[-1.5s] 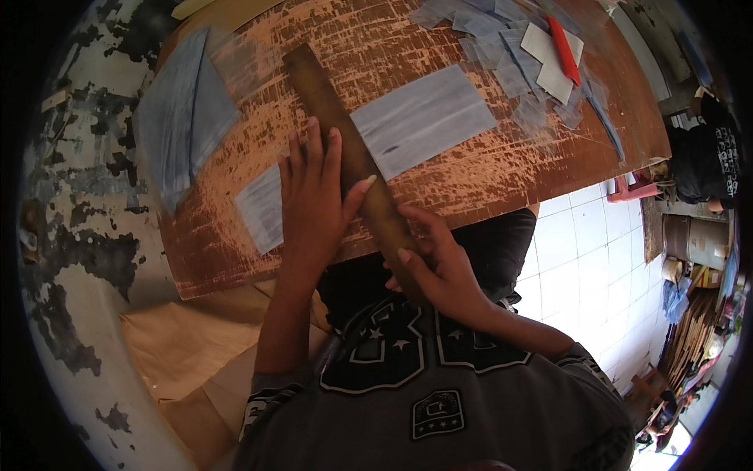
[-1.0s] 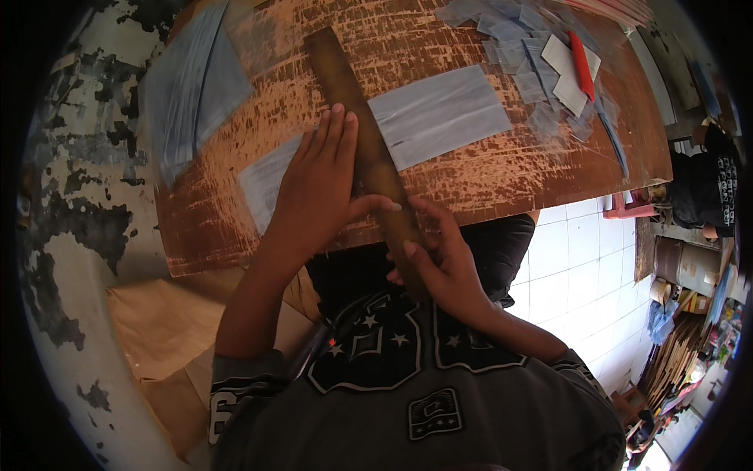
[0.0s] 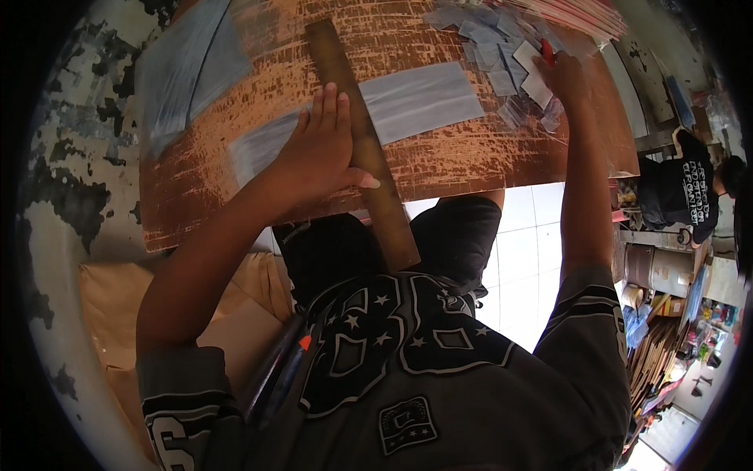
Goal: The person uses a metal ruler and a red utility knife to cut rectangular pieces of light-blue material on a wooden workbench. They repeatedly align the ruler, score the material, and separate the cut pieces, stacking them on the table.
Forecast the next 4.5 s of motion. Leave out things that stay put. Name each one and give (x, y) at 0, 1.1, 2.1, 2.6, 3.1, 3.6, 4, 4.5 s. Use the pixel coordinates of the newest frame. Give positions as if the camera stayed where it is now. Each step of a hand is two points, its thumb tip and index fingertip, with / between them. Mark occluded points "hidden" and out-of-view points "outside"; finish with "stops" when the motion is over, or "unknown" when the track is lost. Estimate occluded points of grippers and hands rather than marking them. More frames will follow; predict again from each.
red utility knife: (548, 53) (381, 98) (386, 102) (370, 110) (395, 175) (378, 100) (369, 112) (394, 110)
right hand: (534, 56)/(555, 58) (397, 114)/(387, 79) (401, 118)/(393, 82) (389, 126)/(375, 91) (420, 217)/(408, 173) (397, 116)/(383, 80) (390, 132)/(378, 96) (415, 129)/(398, 93)

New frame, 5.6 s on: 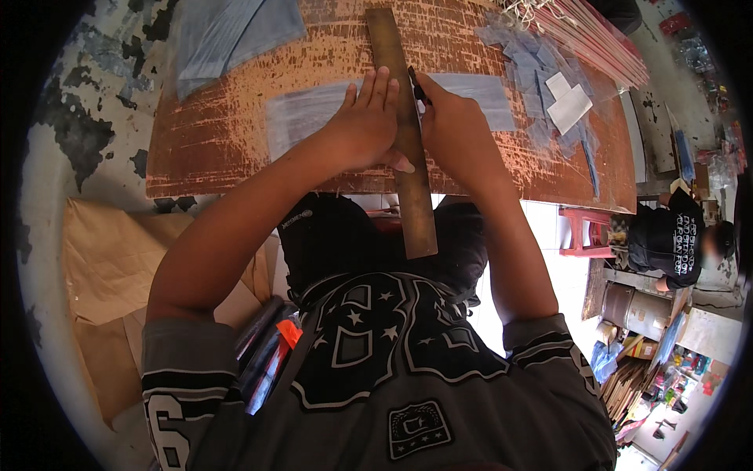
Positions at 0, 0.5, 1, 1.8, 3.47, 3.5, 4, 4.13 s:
red utility knife: (419, 94) (432, 176) (419, 94) (436, 92) (421, 122) (423, 132) (537, 90) (559, 96)
right hand: (429, 106)/(421, 76) (451, 210)/(441, 170) (431, 103)/(421, 76) (448, 107)/(434, 74) (437, 159)/(429, 127) (440, 169)/(431, 136) (533, 111)/(546, 82) (547, 114)/(567, 92)

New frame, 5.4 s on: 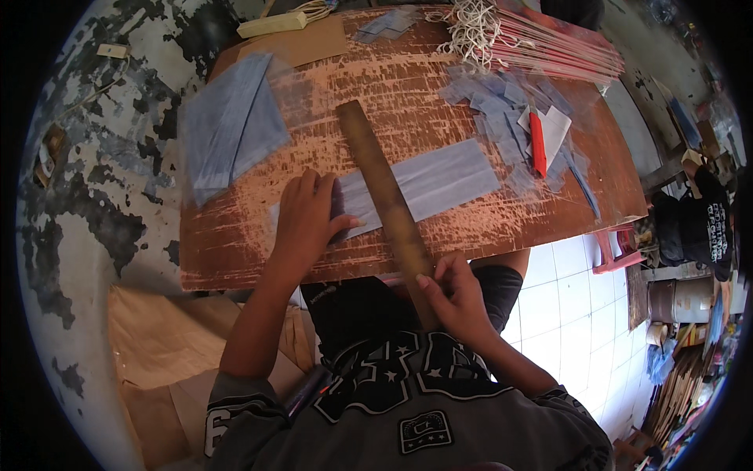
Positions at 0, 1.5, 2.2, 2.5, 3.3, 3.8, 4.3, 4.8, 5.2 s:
long brownish metal ruler: (394, 214) (498, 125) (495, 125) (493, 126) (496, 136) stops
light-blue rectangular plastic sheets: (447, 177) (447, 177) (447, 177) (447, 177) (447, 177) (441, 179) (440, 181) (413, 165) (376, 167)
light-blue plastic sheet offcut: (348, 205) (339, 214) (268, 157) (231, 133) stops
left hand: (353, 223)/(334, 179) (346, 212)/(326, 190) (264, 132)/(259, 136) (224, 116)/(216, 125) (387, 198)/(382, 170) (391, 199)/(381, 175) (381, 195)/(379, 176) (379, 196)/(381, 185) (340, 192)/(340, 187)
right hand: (420, 279)/(440, 275) (520, 194)/(543, 171) (522, 192)/(543, 174) (519, 192)/(541, 173) (500, 171)/(509, 166) (486, 164)/(496, 160) (491, 156)/(493, 170) (478, 143)/(468, 146) (433, 163)/(432, 157)

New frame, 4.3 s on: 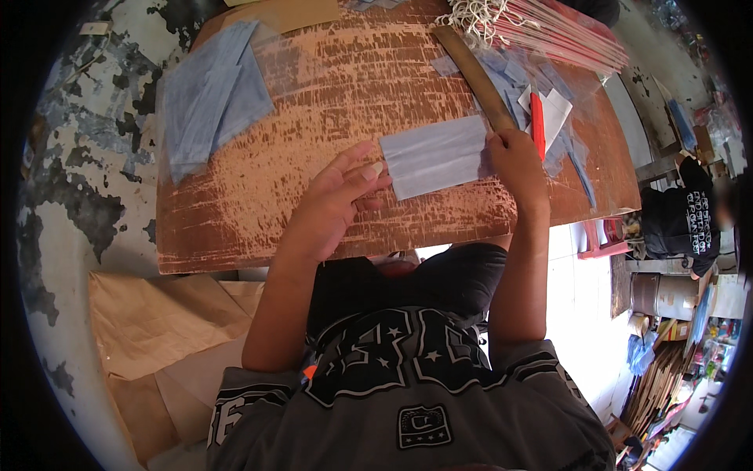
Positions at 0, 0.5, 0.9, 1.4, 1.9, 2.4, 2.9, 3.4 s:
light-blue rectangular plastic sheets: (437, 157) (409, 138) (366, 139) (365, 141) (366, 150) (369, 134) (371, 130) (378, 139)
left hand: (371, 170)/(369, 149) (370, 171)/(371, 159) (326, 165)/(327, 160) (335, 162)/(329, 142) (324, 160)/(324, 147) (331, 150)/(328, 133) (334, 151)/(333, 139) (337, 147)/(328, 148)
right hand: (489, 134)/(490, 149) (480, 119)/(467, 122) (427, 138)/(426, 131) (424, 142)/(425, 131) (425, 143)/(422, 150) (430, 136)/(429, 134) (432, 133)/(434, 124) (433, 130)/(432, 137)

